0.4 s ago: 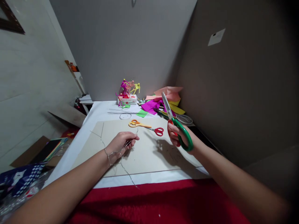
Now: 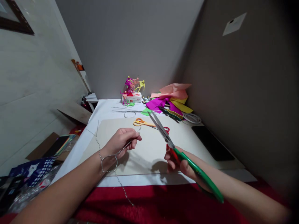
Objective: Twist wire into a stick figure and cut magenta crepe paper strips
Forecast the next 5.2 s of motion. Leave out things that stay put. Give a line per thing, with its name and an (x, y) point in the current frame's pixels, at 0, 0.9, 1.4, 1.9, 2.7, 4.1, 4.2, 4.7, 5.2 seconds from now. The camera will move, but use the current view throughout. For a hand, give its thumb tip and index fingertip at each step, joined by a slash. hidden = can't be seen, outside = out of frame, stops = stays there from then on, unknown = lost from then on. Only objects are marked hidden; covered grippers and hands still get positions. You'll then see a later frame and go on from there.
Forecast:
twisted wire stick figure: (117, 156) (109, 167) (112, 168) (113, 170) (116, 172) (121, 161) (120, 160) (127, 125) (129, 123)
large scissors with green and red handles: (177, 152) (178, 171) (169, 167) (167, 166) (169, 166) (167, 135) stops
left hand: (139, 134)/(140, 140) (140, 142)/(139, 149) (143, 144)/(145, 149) (145, 147)/(146, 156) (150, 149)/(153, 154) (149, 146)/(150, 151) (149, 146)/(151, 151) (144, 131)/(147, 138) (144, 133)/(144, 143)
right hand: (178, 161)/(168, 163) (183, 194)/(169, 179) (169, 182)/(160, 173) (165, 180)/(159, 175) (161, 175)/(168, 179) (149, 143)/(150, 146) (147, 143)/(149, 147) (149, 127)/(152, 133) (149, 136)/(149, 140)

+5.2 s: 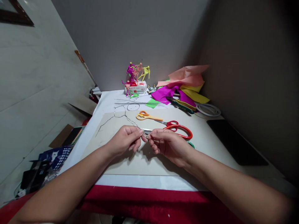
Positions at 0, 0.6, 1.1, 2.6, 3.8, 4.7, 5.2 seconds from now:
twisted wire stick figure: (127, 118) (128, 119) (125, 119) (135, 133) (117, 125) (122, 130) (123, 130)
large scissors with green and red handles: (171, 132) (171, 132) (171, 132) (171, 132) (164, 145) (160, 137) (161, 142)
left hand: (145, 130)/(146, 142) (145, 131)/(145, 144) (145, 131)/(145, 143) (145, 131)/(150, 142) (118, 113)/(129, 130) (130, 122)/(133, 145) (130, 121)/(133, 146)
right hand: (151, 135)/(151, 139) (148, 140)/(149, 142) (149, 137)/(150, 140) (148, 144)/(145, 148) (162, 159)/(161, 152) (154, 143)/(153, 142) (164, 153)/(153, 145)

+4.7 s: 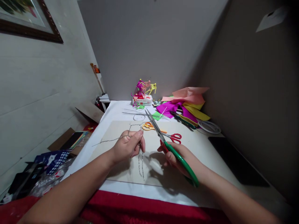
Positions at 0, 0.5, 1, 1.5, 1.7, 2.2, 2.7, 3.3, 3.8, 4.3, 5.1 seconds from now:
twisted wire stick figure: (135, 137) (136, 137) (136, 137) (136, 137) (136, 137) (135, 135) (133, 134) (134, 136) (145, 144) (146, 139) (147, 136)
large scissors with green and red handles: (168, 147) (169, 150) (170, 149) (169, 149) (169, 149) (170, 148) (169, 150) (178, 151) (177, 164) stops
left hand: (143, 131)/(143, 152) (143, 130)/(143, 152) (142, 129)/(143, 151) (143, 130)/(144, 152) (143, 131)/(143, 152) (142, 130)/(145, 144) (141, 131)/(145, 136) (142, 132)/(144, 138) (154, 142)/(154, 149) (152, 140)/(155, 150) (152, 137)/(158, 144)
right hand: (162, 152)/(160, 152) (173, 160)/(159, 154) (173, 159)/(160, 153) (173, 160)/(161, 153) (170, 158)/(161, 154) (163, 157)/(168, 159) (162, 156)/(167, 159) (175, 159)/(183, 161) (169, 145)/(162, 141) (153, 139)/(153, 140) (153, 142)/(155, 141)

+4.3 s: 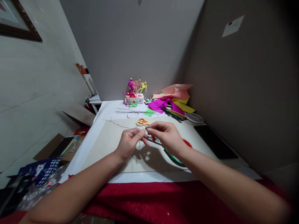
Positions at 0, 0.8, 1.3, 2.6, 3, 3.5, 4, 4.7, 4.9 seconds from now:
twisted wire stick figure: (140, 131) (142, 128) (143, 132) (154, 129) (149, 131) (149, 132) (153, 131) (154, 138) (154, 137)
left hand: (146, 131)/(149, 139) (145, 128)/(151, 134) (154, 136)/(157, 141) (146, 133)/(154, 145) (154, 138)/(158, 134) (151, 137)/(153, 142) (151, 134)/(153, 140) (156, 141)/(157, 148) (155, 136)/(158, 142)
right hand: (147, 129)/(147, 130) (147, 131)/(148, 131) (150, 134)/(150, 133) (163, 129)/(163, 128) (155, 136)/(159, 137) (155, 139)/(156, 142) (161, 131)/(161, 131) (161, 142)/(162, 145) (160, 140)/(162, 143)

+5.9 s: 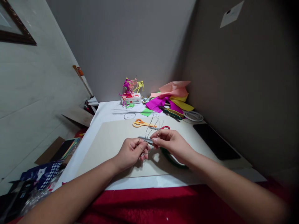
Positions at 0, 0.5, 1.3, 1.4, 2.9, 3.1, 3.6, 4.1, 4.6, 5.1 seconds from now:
twisted wire stick figure: (150, 136) (149, 137) (151, 140) (151, 140) (148, 136) (148, 135) (146, 135) (136, 130) (126, 121) (123, 118)
large scissors with green and red handles: (166, 149) (166, 149) (166, 149) (166, 149) (166, 149) (166, 149) (166, 149) (166, 149) (167, 143) (170, 144)
left hand: (150, 142)/(150, 151) (150, 143)/(154, 150) (154, 148)/(153, 164) (154, 149)/(151, 165) (149, 147)/(148, 154) (148, 145)/(148, 152) (146, 144)/(148, 150) (141, 136)/(140, 144) (132, 125)/(135, 126) (129, 122)/(132, 123)
right hand: (152, 140)/(152, 140) (151, 139)/(149, 140) (142, 142)/(143, 143) (142, 142)/(143, 144) (147, 140)/(144, 136) (148, 139)/(146, 135) (149, 138)/(147, 135) (160, 148)/(158, 145) (177, 153)/(176, 148) (174, 159)/(163, 152)

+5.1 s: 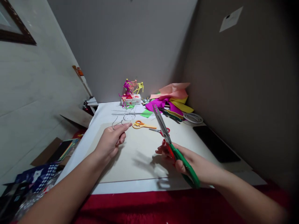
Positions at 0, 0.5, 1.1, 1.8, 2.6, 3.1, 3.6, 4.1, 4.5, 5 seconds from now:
twisted wire stick figure: (123, 120) (120, 121) (122, 123) (126, 127) (126, 129) stops
large scissors with green and red handles: (171, 147) (170, 150) (155, 150) stops
left hand: (129, 124)/(132, 125) (127, 124)/(128, 130) (129, 126)/(127, 133) (133, 130)/(132, 137) (132, 129)/(133, 141) stops
right hand: (176, 163)/(163, 155) (181, 162)/(165, 161) (153, 158)/(155, 161) (148, 156)/(153, 158) (157, 158)/(149, 155) (155, 160)/(150, 157) (155, 162)/(150, 159) (155, 161)/(153, 161) stops

